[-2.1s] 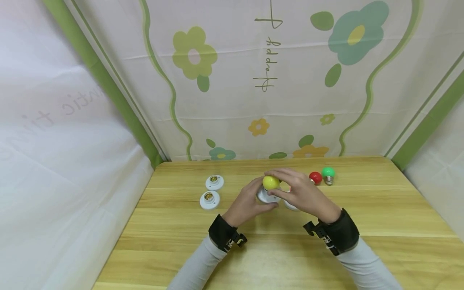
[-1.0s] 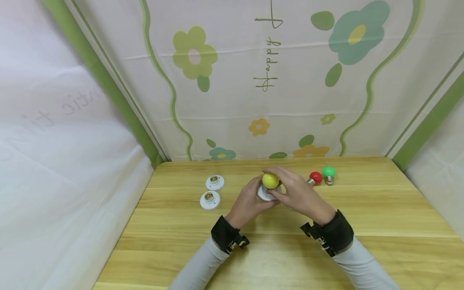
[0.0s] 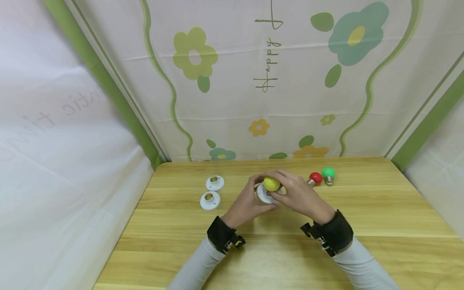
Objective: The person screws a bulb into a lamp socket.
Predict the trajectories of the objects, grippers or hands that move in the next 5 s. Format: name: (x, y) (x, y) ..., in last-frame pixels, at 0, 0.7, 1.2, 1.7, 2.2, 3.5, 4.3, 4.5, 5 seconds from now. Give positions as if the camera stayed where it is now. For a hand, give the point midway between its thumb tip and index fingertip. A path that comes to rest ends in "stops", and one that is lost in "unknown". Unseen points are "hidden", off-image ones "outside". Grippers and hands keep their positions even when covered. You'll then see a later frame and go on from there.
yellow bulb: (271, 184) (272, 187) (270, 191) stops
left hand: (272, 192) (258, 195) (258, 195) (257, 195) (257, 196) (244, 192) (224, 195) (222, 197) (220, 197)
right hand: (267, 187) (268, 191) (267, 195) (266, 197) (267, 197) (300, 176) (312, 174) (313, 175) (314, 178)

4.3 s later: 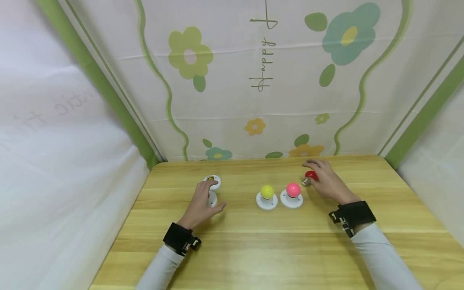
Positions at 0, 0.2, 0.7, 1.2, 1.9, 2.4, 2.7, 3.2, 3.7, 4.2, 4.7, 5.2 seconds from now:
red bulb: (310, 176) (310, 176) (310, 177) (311, 177) (310, 178) (309, 176) (309, 175) (307, 175) (304, 172) (299, 168) (294, 167) (289, 166)
white lamp socket: (210, 199) (210, 199) (210, 198) (208, 198) (208, 198) (210, 198) (211, 197) (213, 196) (217, 193) (223, 188) (233, 184) (243, 181)
left hand: (221, 194) (219, 196) (216, 196) (212, 197) (210, 201) (212, 201) (213, 200) (217, 200) (220, 195) (227, 190) (237, 187) (248, 183)
right hand: (307, 173) (308, 174) (309, 177) (309, 176) (308, 175) (307, 175) (306, 175) (305, 175) (302, 173) (298, 170) (292, 169) (286, 169)

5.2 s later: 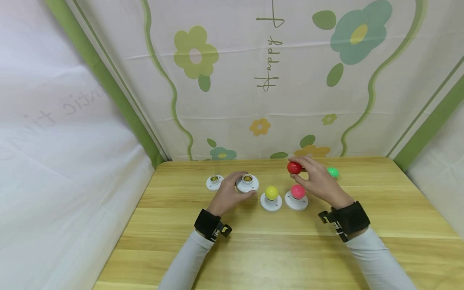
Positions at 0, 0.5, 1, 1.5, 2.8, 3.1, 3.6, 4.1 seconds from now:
red bulb: (294, 168) (288, 169) (283, 168) (278, 169) (272, 174) stops
white lamp socket: (247, 183) (254, 183) (260, 184) (265, 184) (268, 187) stops
left hand: (252, 184) (259, 184) (266, 185) (271, 185) (279, 186) stops
right hand: (291, 170) (286, 171) (281, 171) (276, 171) (271, 175) stops

